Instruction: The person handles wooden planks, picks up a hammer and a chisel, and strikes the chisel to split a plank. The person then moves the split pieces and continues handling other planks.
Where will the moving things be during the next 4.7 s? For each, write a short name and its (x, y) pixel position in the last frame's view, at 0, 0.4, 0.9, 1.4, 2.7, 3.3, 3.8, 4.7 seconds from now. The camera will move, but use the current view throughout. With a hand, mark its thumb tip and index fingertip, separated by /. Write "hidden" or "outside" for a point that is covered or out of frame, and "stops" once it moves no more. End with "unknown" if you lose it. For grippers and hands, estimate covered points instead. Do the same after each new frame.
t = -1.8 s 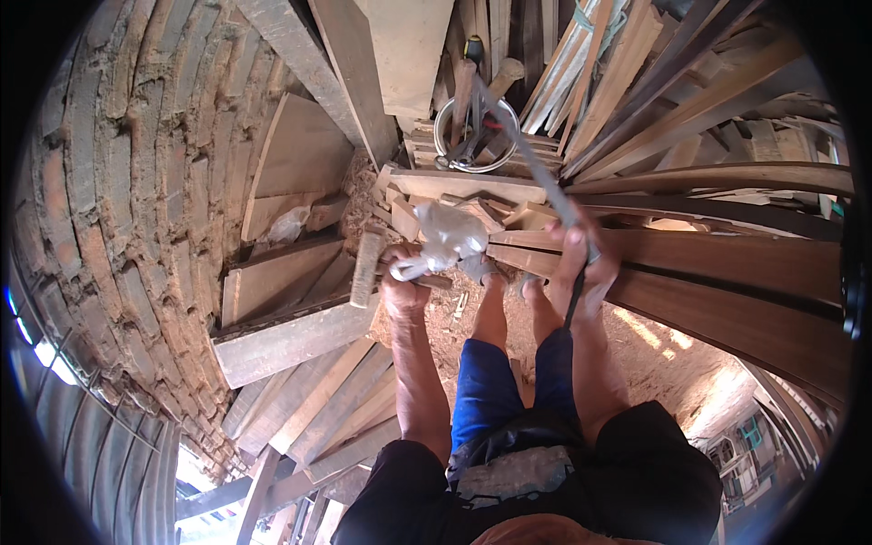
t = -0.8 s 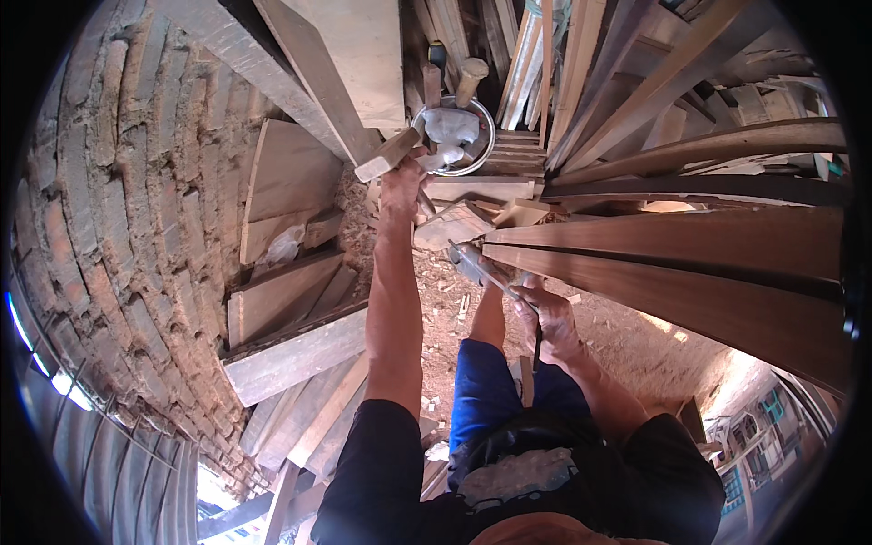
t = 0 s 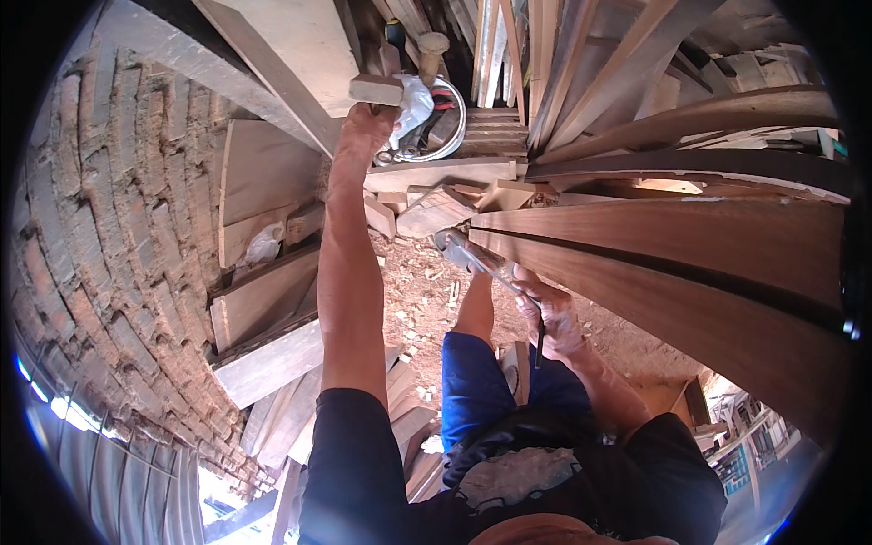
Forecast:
crumpled white plastic bag: (411, 106) (427, 117) (435, 121) (445, 263) (487, 294) (410, 240) (438, 255) (477, 273)
pale wooden block with stick handle: (376, 91) (409, 98) (431, 98) (389, 239) (447, 282) (359, 270) (377, 275) (392, 249)
metal try square: (480, 259) (482, 262) (497, 265) hidden (466, 384) (464, 328) (637, 319) hidden
black pen: (540, 342) (542, 342) (548, 339) (515, 342) hidden hidden hidden (515, 268)
left hand: (402, 107)/(392, 102) (423, 115)/(400, 110) (436, 124)/(419, 107) (392, 284)/(402, 246) (490, 315)/(486, 296) (417, 262)/(403, 242) (440, 279)/(427, 262) (435, 272)/(415, 241)
right hand: (520, 300)/(516, 286) (523, 301)/(520, 285) (533, 295)/(525, 280) (484, 304)/(484, 293) (503, 301)/(502, 282) (507, 370)/(502, 364) (613, 345)/(614, 340) (482, 293)/(483, 280)

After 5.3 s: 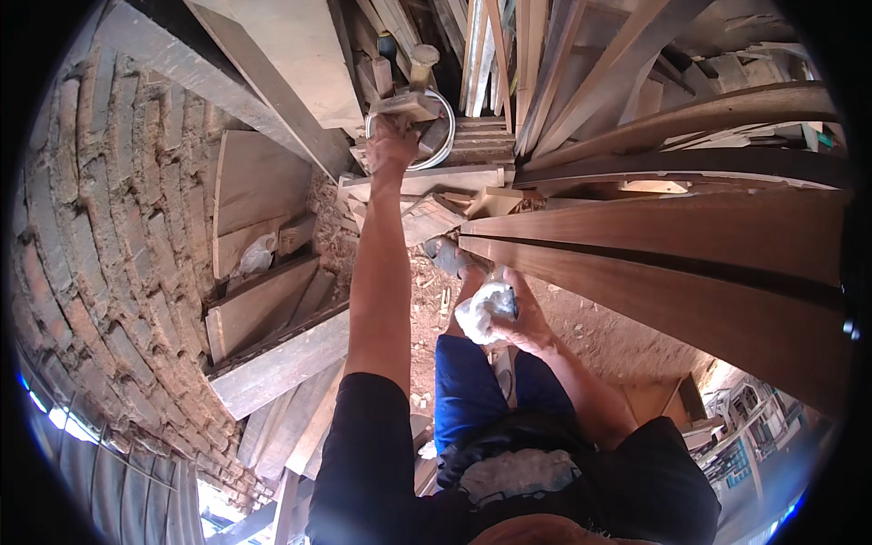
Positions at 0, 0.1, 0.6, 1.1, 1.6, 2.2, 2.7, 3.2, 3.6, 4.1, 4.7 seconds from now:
crumpled white plastic bag: (484, 311) (491, 306) (479, 311) (483, 296) (456, 219) (433, 137) (406, 132) (417, 132) stops
pale wooden block with stick handle: (405, 106) (393, 124) (393, 121) (390, 115) (330, 135) (304, 184) hidden hidden hidden hidden hidden
black pen: hidden hidden hidden hidden (489, 226) (462, 141) (411, 126) (433, 116) (453, 209) (465, 201) (381, 221)
orange-brown wooden block: hidden hidden hidden (425, 133) (384, 123) (370, 117) (334, 181) (346, 221) (359, 158) (394, 131) (394, 131)
left hand: (410, 131)/(388, 124) (396, 142)/(376, 129) (431, 150)/(422, 140) (412, 148)/(404, 127) (372, 147)/(355, 142) (353, 143)/(356, 140) (324, 209)/(326, 202) (337, 251)/(340, 245) (356, 192)/(333, 179) (395, 189)/(362, 170) (353, 206)/(338, 200)
right hand: (485, 326)/(487, 289) (491, 322)/(500, 278) (483, 326)/(488, 281) (482, 313)/(484, 280) (450, 228)/(460, 212) (449, 151)/(454, 124) (429, 145)/(422, 120) (427, 129)/(432, 128) (442, 217)/(438, 213) (451, 210)/(448, 203) (390, 208)/(388, 194)

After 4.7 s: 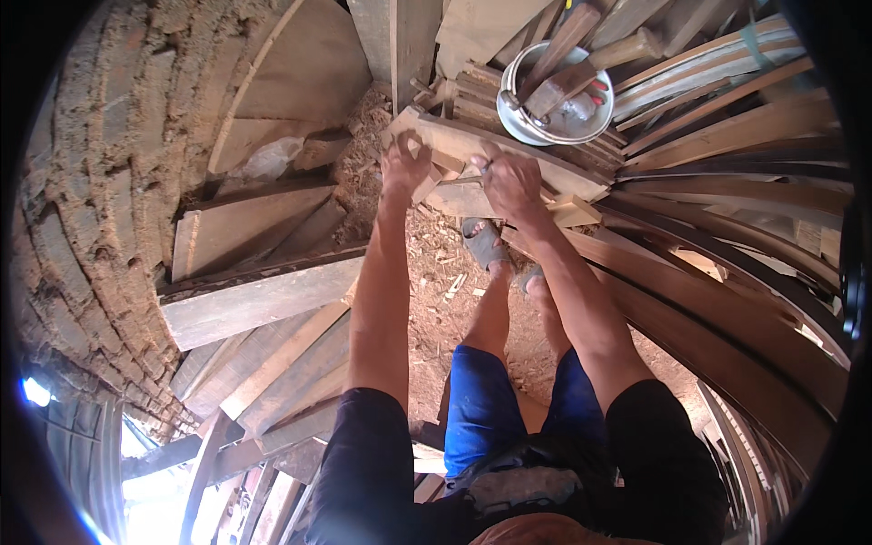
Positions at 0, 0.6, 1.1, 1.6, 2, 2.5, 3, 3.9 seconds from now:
pale wooden block with stick handle: hidden hidden (423, 86) (506, 182) (619, 142) (614, 139) hidden hidden
black pen: (461, 180) (465, 153) (468, 148) hidden hidden hidden hidden (516, 422)
left hand: (426, 147)/(406, 131) (419, 92)/(405, 76) (398, 94)/(389, 90) (441, 231)/(437, 228) (569, 181)/(551, 175) (447, 305)/(437, 296) (440, 365)/(436, 348) (540, 449)/(530, 437)
right hand: (480, 170)/(483, 154) (457, 141)/(460, 117) (458, 140)/(462, 119) (456, 254)/(465, 239) (510, 302)/(509, 299) (526, 336)/(524, 329) (493, 364)/(495, 351) (517, 430)/(514, 421)

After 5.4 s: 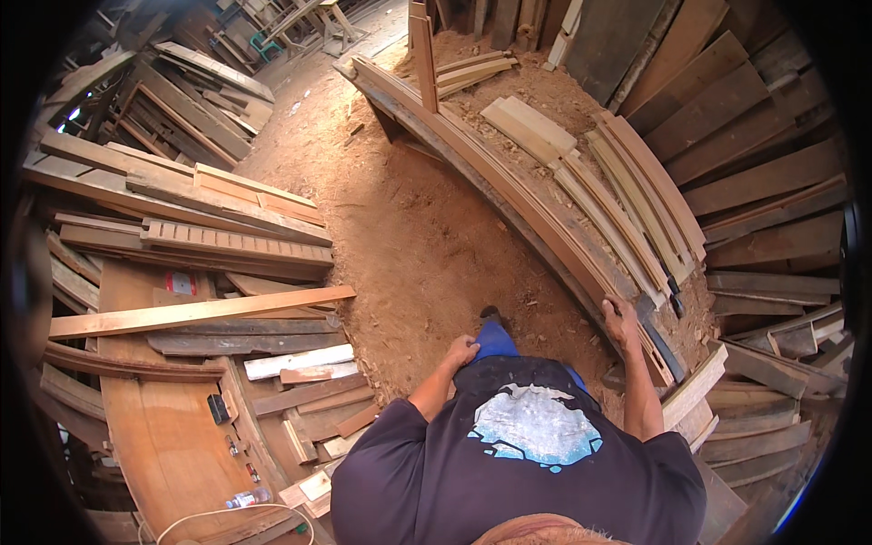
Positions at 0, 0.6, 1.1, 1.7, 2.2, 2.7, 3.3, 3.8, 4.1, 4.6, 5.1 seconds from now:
black pen: hidden hidden hidden hidden (435, 134) (428, 150) (439, 142) (448, 135) (453, 131) (411, 117) (412, 126)
short reddish plank with tenons: (424, 57) (424, 57) (424, 57) (433, 58) (436, 58) (449, 64) (444, 69) (441, 68) (444, 63) (436, 56) (439, 54)
left hand: (479, 346)/(473, 342) (415, 289)/(413, 290) (404, 152)/(393, 137) (434, 99)/(442, 82) (434, 98)/(446, 87) (436, 109)/(444, 106) (424, 110)/(441, 112) (428, 120)/(436, 116) (428, 120)/(436, 117) (425, 100)/(437, 107) (427, 101)/(437, 108)
right hand: (608, 301)/(608, 297) (513, 202)/(521, 203) (479, 161)/(490, 152) (465, 155)/(471, 150) (433, 127)/(448, 126) (430, 139)/(434, 141) (478, 111)/(473, 108) (476, 107)/(476, 105) (457, 115)/(471, 121) (413, 113)/(420, 114) (417, 121)/(421, 122)

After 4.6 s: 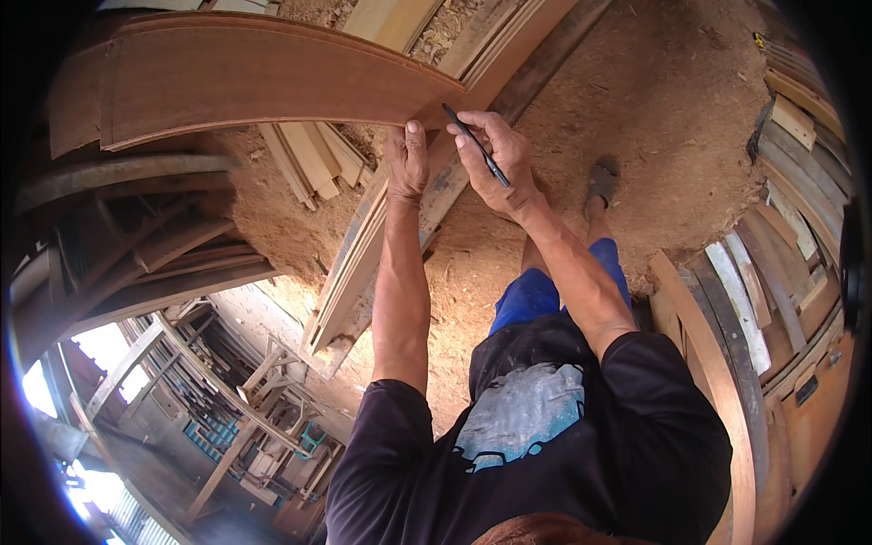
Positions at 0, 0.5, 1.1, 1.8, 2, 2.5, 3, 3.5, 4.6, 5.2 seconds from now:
black pen: (476, 144) (486, 148) (498, 149) (586, 170) hidden hidden hidden hidden hidden hidden
short reddish plank with tenons: (272, 75) (268, 70) (269, 73) (284, 84) (284, 87) (291, 72) (280, 55) (137, 76) outside outside
long grooved plank with mortise: (447, 134) (447, 134) (447, 134) (447, 134) (447, 134) (447, 134) (440, 135) (423, 125) (439, 94) (453, 82)
left hand: (412, 121)/(415, 105) (415, 117)/(418, 107) (413, 118)/(415, 113) (443, 125)/(424, 115) (441, 123)/(424, 114) (447, 132)/(425, 112) (436, 166)/(413, 154) (437, 168)/(412, 154) (440, 174)/(417, 163) (438, 176)/(417, 168)
right hand: (464, 138)/(463, 121) (473, 137)/(471, 130) (492, 132)/(493, 126) (579, 176)/(583, 178) (621, 197)/(624, 187) (658, 118)/(667, 104) (362, 96)/(368, 37) (258, 66)/outside outside outside

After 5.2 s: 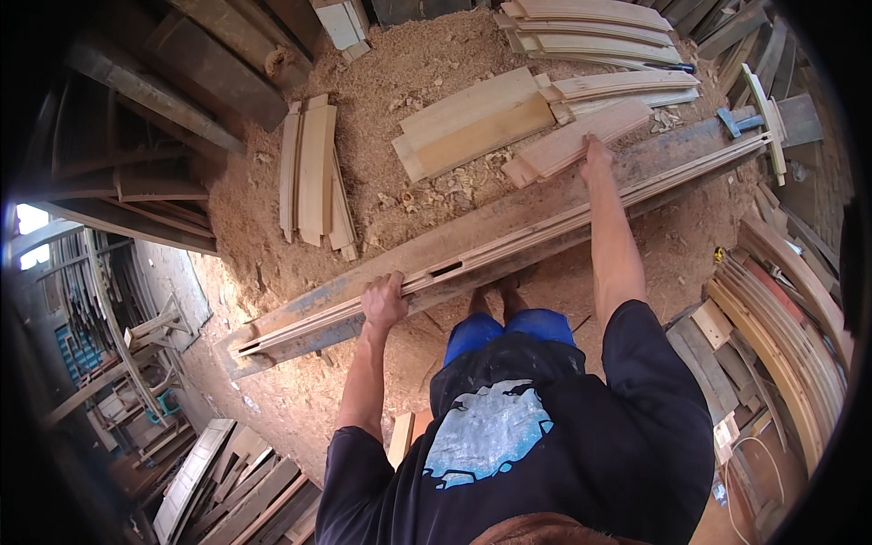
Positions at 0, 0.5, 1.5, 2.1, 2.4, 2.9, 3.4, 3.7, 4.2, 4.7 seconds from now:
long grooved plank with mortise: (463, 266) (461, 267) (551, 230) (598, 232) (600, 242) (599, 281) (610, 296) (601, 298) (583, 267) (583, 267)
wooden-handled chisel: hidden hidden hidden (681, 72) (681, 72) (681, 72) (681, 83) (692, 76) (685, 55) (618, 92)
blue-grey hammer: (738, 124) (738, 124) (738, 124) (738, 124) (738, 124) (738, 124) (738, 124) (738, 124) (738, 124) (729, 143)
left hand: (410, 294)/(400, 283) (405, 294)/(400, 281) (521, 265)/(520, 228) (600, 235)/(598, 208) (601, 241)/(599, 212) (597, 244)/(600, 218) (609, 231)/(605, 214) (610, 246)/(602, 220) (657, 89)/(627, 79) (642, 96)/(613, 86)
right hand: (591, 138)/(594, 147) (544, 170)/(553, 161) (553, 209)/(561, 199) (687, 106)/(689, 104) (711, 111)/(708, 111) (690, 77)/(689, 76) (679, 87)/(678, 89) (684, 76)/(681, 76) (689, 66)/(687, 59) (736, 141)/(732, 132)

